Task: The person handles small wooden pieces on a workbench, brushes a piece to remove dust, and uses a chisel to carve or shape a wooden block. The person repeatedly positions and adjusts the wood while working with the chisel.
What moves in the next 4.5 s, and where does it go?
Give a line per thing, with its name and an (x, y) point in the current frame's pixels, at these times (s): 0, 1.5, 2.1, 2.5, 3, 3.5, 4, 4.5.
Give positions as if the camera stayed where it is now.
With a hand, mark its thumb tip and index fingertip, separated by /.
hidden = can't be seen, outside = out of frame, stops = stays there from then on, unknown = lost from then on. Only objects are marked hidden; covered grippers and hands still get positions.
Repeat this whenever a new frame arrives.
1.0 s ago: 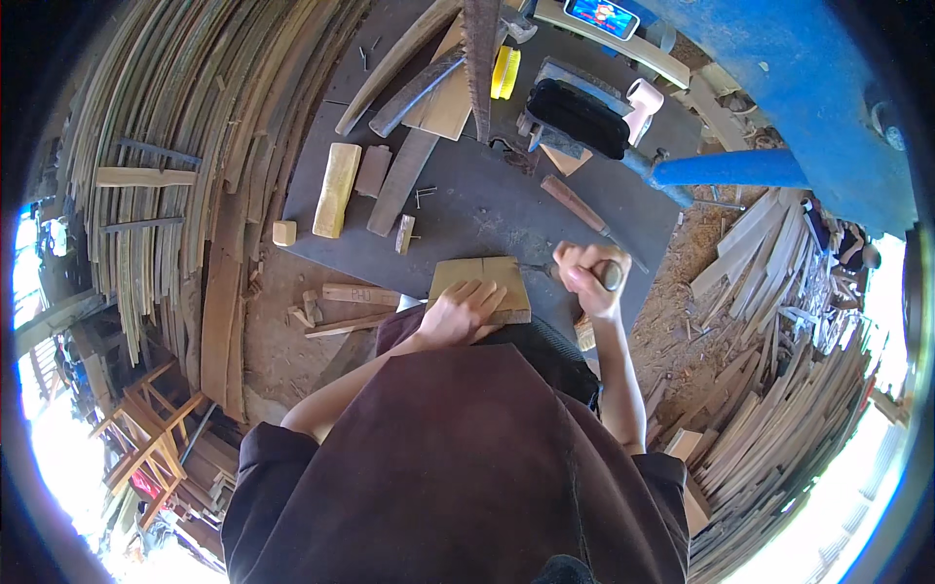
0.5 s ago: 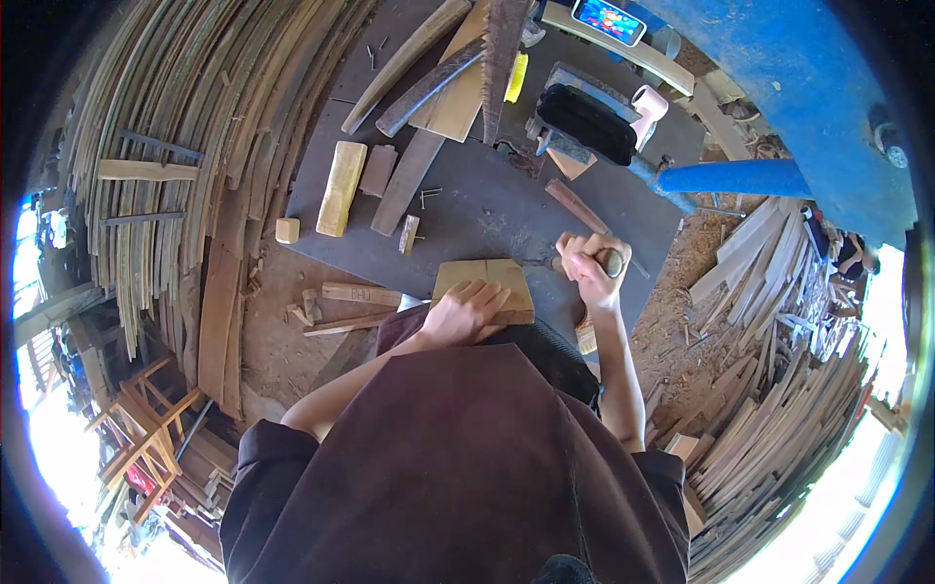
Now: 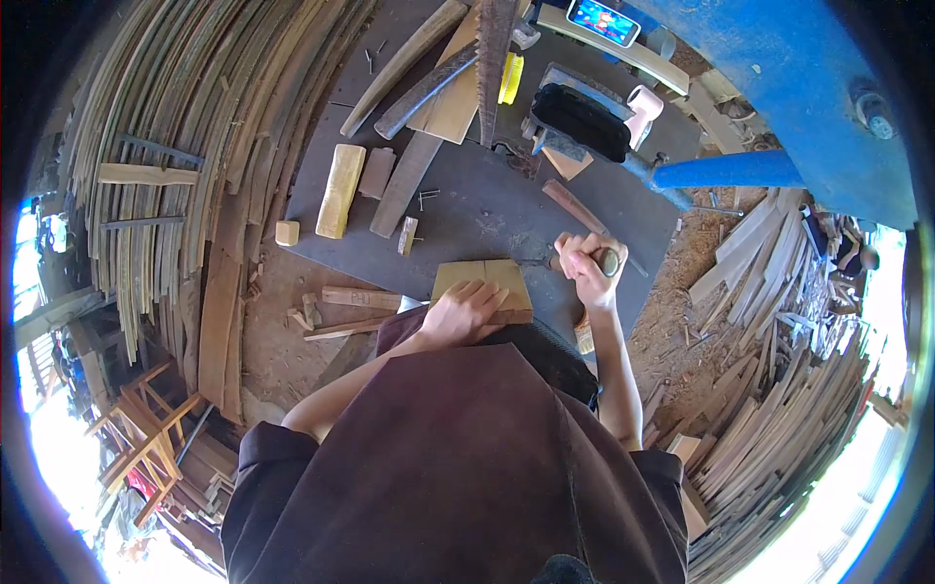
flat rectangular wooden block: (482, 291) (477, 241) (497, 263) (489, 255) (503, 261) (511, 252) (506, 241) (461, 269)
wooden-handled chisel: (579, 263) (631, 315) (623, 317) (625, 319) (627, 327) (646, 343) (643, 339) (625, 330)
left hand: (499, 325)/(504, 292) (423, 215)/(431, 220) (453, 251)/(462, 261) (443, 246)/(455, 259) (503, 298)/(497, 248) (540, 257)/(527, 240) (484, 261)/(482, 239) (438, 289)/(430, 251)
right hand: (570, 253)/(584, 269) (658, 315)/(656, 329) (642, 317)/(643, 329) (639, 317)/(644, 331) (640, 333)/(648, 342) (652, 350)/(659, 361) (650, 340)/(653, 354) (633, 331)/(640, 349)

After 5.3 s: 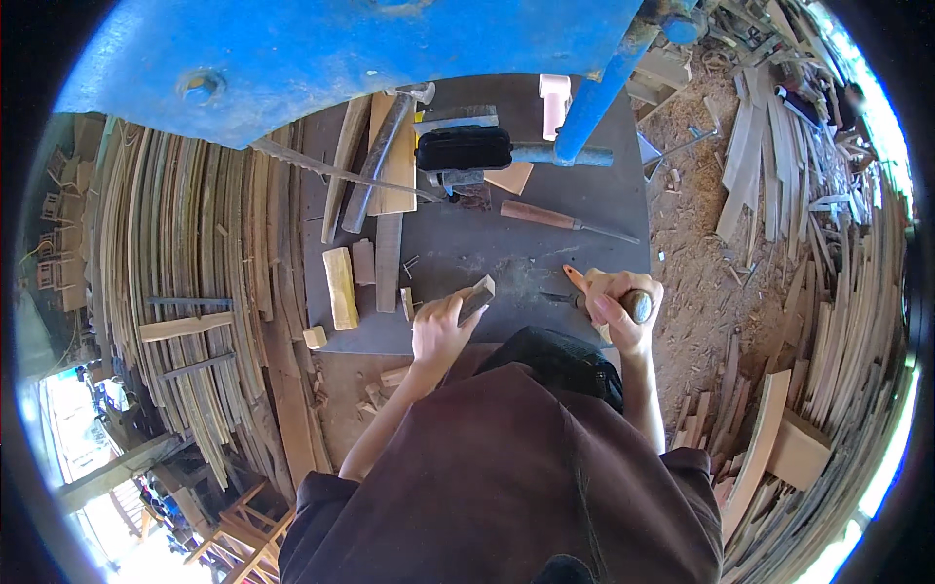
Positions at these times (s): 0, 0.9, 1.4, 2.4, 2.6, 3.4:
wooden-handled chisel: (593, 302) (552, 327) (558, 338) (560, 329) (557, 313) (547, 290)
left hand: (481, 309)/(467, 293) (492, 345)/(484, 310) (488, 342)/(480, 306) (486, 344)/(485, 312) (483, 344)/(485, 313) (494, 348)/(484, 312)
right hand: (597, 298)/(612, 312) (550, 359)/(571, 361) (572, 388)/(591, 388) (568, 356)/(589, 361) (560, 335)/(581, 341) (549, 297)/(571, 304)

